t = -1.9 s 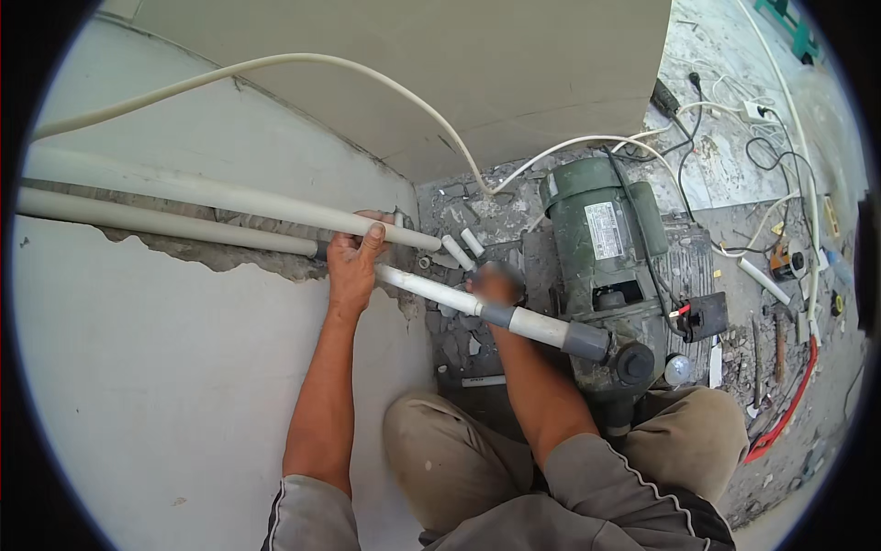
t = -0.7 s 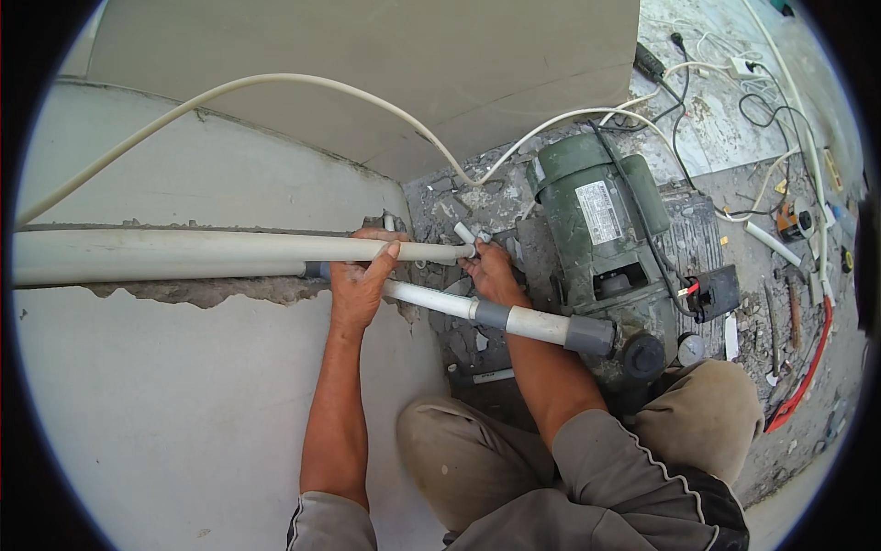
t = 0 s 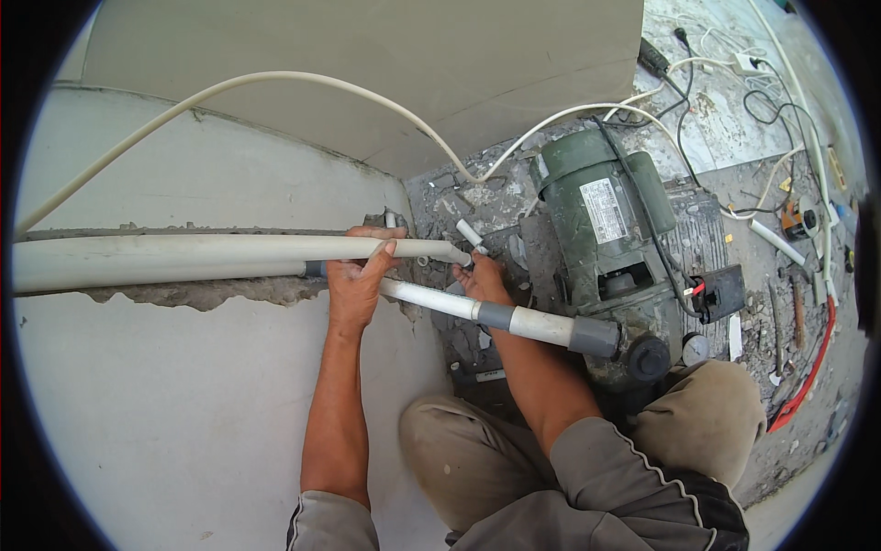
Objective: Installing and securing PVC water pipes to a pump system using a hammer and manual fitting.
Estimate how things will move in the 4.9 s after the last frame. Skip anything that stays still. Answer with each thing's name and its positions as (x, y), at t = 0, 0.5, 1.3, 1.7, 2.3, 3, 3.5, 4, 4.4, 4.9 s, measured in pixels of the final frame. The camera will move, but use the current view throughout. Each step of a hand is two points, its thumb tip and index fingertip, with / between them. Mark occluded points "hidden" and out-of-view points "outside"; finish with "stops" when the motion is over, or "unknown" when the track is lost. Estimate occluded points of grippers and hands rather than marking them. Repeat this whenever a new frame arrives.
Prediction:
long white PVC pipe: (234, 249) (235, 246) (244, 250) (223, 266) (244, 271) (257, 279) (255, 281) (236, 276) (225, 269) (239, 266)
short white pipe with grey elbow: (463, 258) (465, 259) (474, 264) (472, 266) (450, 282) (456, 269) (457, 264) (435, 260) (406, 251) (410, 245)
left hand: (391, 242)/(390, 237) (393, 238)/(392, 232) (407, 246)/(404, 243) (398, 236)/(404, 247) (386, 238)/(392, 253) (387, 243)/(394, 256) (383, 240)/(390, 253) (355, 239)/(355, 251) (314, 252)/(291, 257) (312, 253)/(292, 257)
right hand: (474, 250)/(469, 253) (477, 250)/(473, 252) (489, 253)/(487, 261) (489, 260)/(489, 269) (462, 271)/(460, 278) (455, 249)/(460, 250) (453, 247)/(459, 249) (434, 249)/(435, 253) (403, 247)/(403, 251) (411, 233)/(405, 239)

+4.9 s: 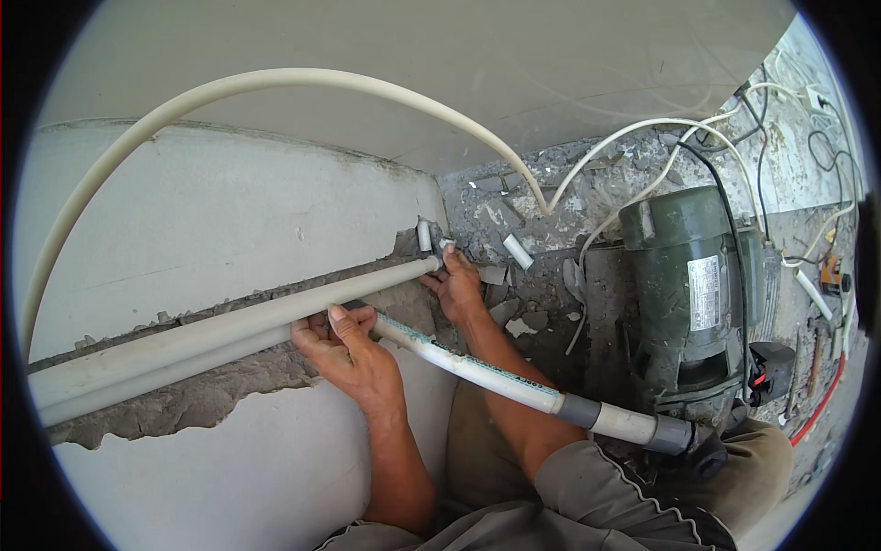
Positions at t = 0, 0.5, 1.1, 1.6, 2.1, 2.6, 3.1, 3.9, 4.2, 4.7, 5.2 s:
long white PVC pipe: (241, 325) (249, 336) (250, 329) (249, 328) (247, 328) (255, 335) (277, 362) (282, 363) (280, 356) (271, 351) (267, 341)
left hand: (335, 305)/(307, 300) (334, 300)/(316, 297) (369, 330)/(294, 331) (359, 319)/(295, 316) (372, 335)/(339, 327) (450, 286)/(429, 284) (452, 277)/(445, 276) (458, 275)/(447, 273) (453, 277)/(447, 276) (443, 274)/(437, 274) (433, 275)/(440, 274)
right hand: (446, 243)/(438, 247) (440, 254)/(434, 265) (431, 254)/(431, 265) (431, 254)/(432, 264) (433, 250)/(441, 260) (432, 254)/(438, 260) (445, 261)/(443, 262) (444, 258)/(446, 266) stops

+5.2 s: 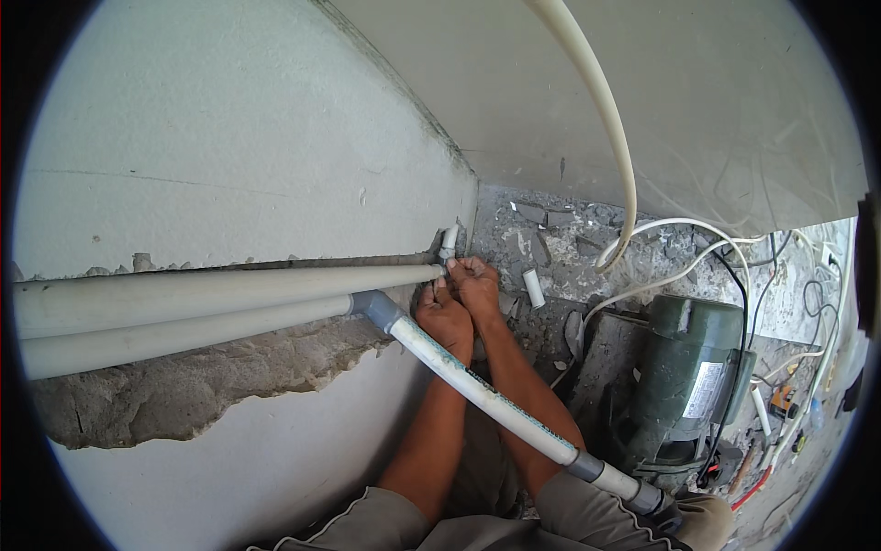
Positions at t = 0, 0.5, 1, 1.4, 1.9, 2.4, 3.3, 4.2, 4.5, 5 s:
long white PVC pipe: (234, 288) (236, 288) (235, 280) (234, 282) (233, 280) (228, 275) (227, 268) (226, 244) (226, 248) (221, 250)
left hand: (439, 280)/(443, 280) (444, 274)/(445, 274) (444, 275)/(444, 273) (439, 278)/(439, 268) (445, 276)/(444, 267) (449, 274)/(451, 273) (443, 275)/(446, 276) (467, 299)/(452, 278) (422, 306)/(426, 277) (412, 321)/(434, 309)
right hand: (447, 263)/(454, 270) (451, 274)/(460, 260) (452, 275)/(464, 267) (459, 274)/(463, 250) (454, 275)/(450, 239) (462, 274)/(456, 245) (467, 283)/(460, 249) (440, 304)/(429, 268) (445, 290)/(425, 277) (463, 294)/(436, 277)

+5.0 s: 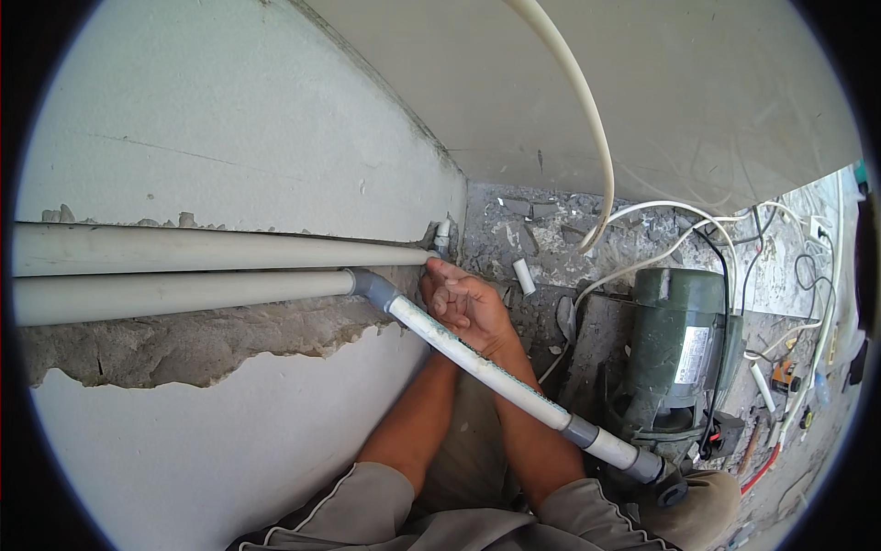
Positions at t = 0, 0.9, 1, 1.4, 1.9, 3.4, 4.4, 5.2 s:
long white PVC pipe: (227, 251) (227, 253) (232, 252) (235, 245) (228, 248) (224, 239) (274, 181) (274, 181)
left hand: (408, 312)/(428, 299) (429, 278)/(441, 278) (434, 275)/(442, 277) (442, 273)/(443, 276) (441, 272)/(437, 275) (454, 275)/(437, 271) (440, 282)/(417, 260) (422, 316)/(396, 256)
right hand: (453, 280)/(427, 267) (434, 303)/(428, 254) (431, 313)/(427, 262) (455, 281)/(422, 264) (446, 272)/(424, 254) (431, 313)/(430, 264) (486, 357)/(491, 332) (492, 367)/(507, 352)

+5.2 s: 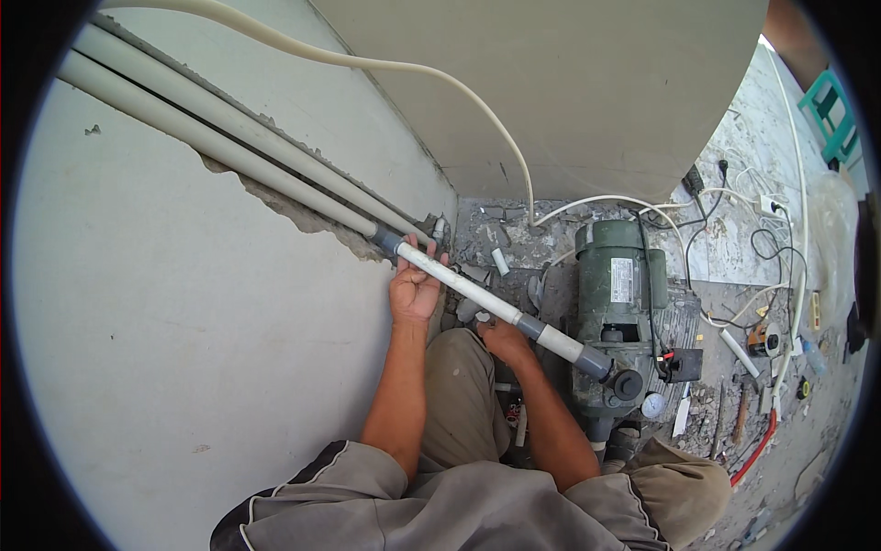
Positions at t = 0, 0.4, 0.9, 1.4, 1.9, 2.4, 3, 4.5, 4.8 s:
left hand: (424, 272)/(408, 236) (409, 266)/(404, 234) (387, 232)/(394, 222) (380, 221)/(391, 211) (377, 221)/(391, 215) (373, 230)/(396, 232) (380, 231)/(404, 238) (426, 332)/(421, 336) (397, 347)/(391, 346)
right hand: (477, 326)/(491, 321) (468, 328)/(478, 312) (425, 385)/(431, 372) (765, 384)/(775, 369) (707, 453)/(716, 449) (692, 426)/(703, 416) (681, 471)/(699, 466) (730, 316)/(729, 306) (717, 303)/(720, 293)

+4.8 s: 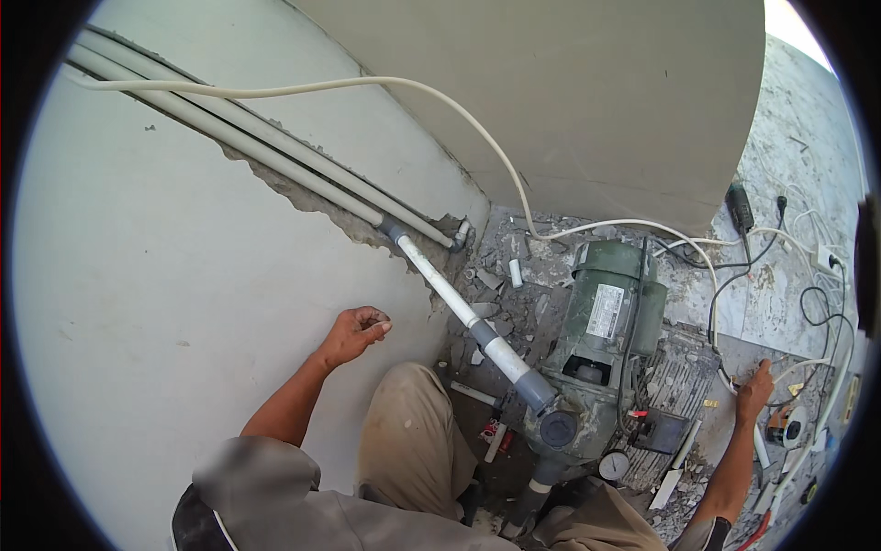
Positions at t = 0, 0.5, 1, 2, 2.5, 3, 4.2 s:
claw hammer with wooden handle: (735, 514) (735, 514) (735, 514) (735, 514) (735, 514) (735, 514) (693, 362)
left hand: (388, 326)/(386, 325) (385, 252)/(386, 227) (375, 234)/(378, 211) (438, 314)/(456, 309) (432, 272)/(435, 281) (428, 224)/(423, 225) (432, 224)/(431, 226)
right hand: (756, 373)/(763, 363) (785, 267)/(793, 213) (549, 205)/(573, 139) (461, 315)/(482, 282) (429, 311)/(445, 274) (757, 443)/(763, 452) (673, 312)/(695, 279)

